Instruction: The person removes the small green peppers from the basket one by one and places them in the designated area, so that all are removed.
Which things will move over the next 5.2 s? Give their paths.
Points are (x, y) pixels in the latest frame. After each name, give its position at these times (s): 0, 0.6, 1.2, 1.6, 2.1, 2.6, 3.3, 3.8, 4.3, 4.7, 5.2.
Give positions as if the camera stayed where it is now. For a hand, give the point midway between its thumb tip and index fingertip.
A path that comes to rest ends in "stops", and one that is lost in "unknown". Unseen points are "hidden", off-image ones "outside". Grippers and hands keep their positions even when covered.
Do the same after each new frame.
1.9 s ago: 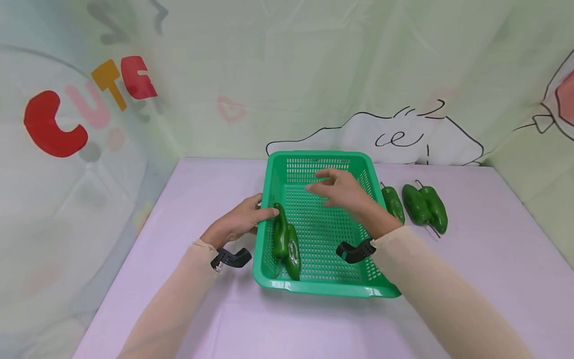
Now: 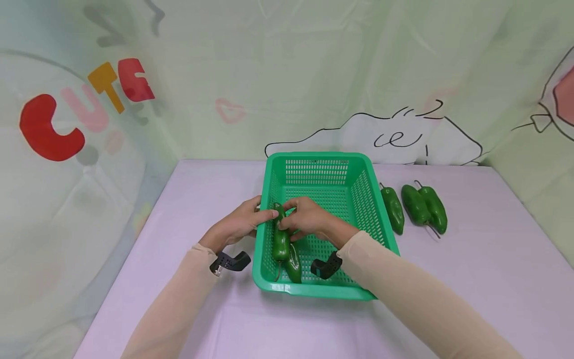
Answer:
green pepper: (281, 236) (290, 227) (314, 218) (332, 212) (358, 208) (389, 208) (424, 225) (420, 247) (414, 259) (415, 262) (417, 264)
right hand: (292, 218) (304, 210) (328, 201) (348, 194) (372, 192) (403, 194) (439, 209) (433, 231) (423, 243) stops

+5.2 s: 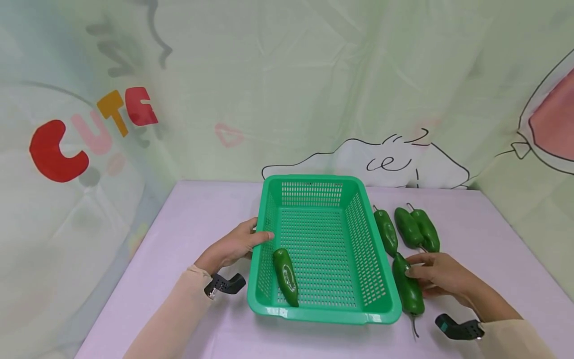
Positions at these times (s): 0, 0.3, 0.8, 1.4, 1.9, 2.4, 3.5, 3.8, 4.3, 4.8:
green pepper: (286, 276) (286, 276) (286, 276) (286, 276) (286, 276) (285, 277) (285, 270) (289, 264) (304, 254) (325, 247)
right hand: (419, 267) (423, 249) (380, 220) (316, 227) (300, 241) (292, 256) (291, 250) (295, 244) (311, 233) (333, 222)

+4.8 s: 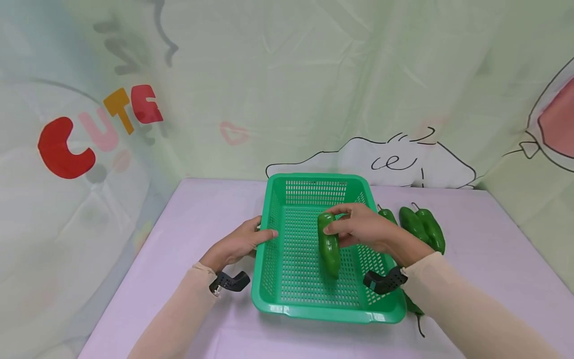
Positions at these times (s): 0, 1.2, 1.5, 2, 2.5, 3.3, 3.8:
green pepper: (329, 245) (386, 251) (400, 256) (425, 264) (435, 277) (437, 292) (434, 293)
right hand: (337, 221) (394, 225) (410, 227) (435, 236) (446, 251) (446, 266) (442, 268)

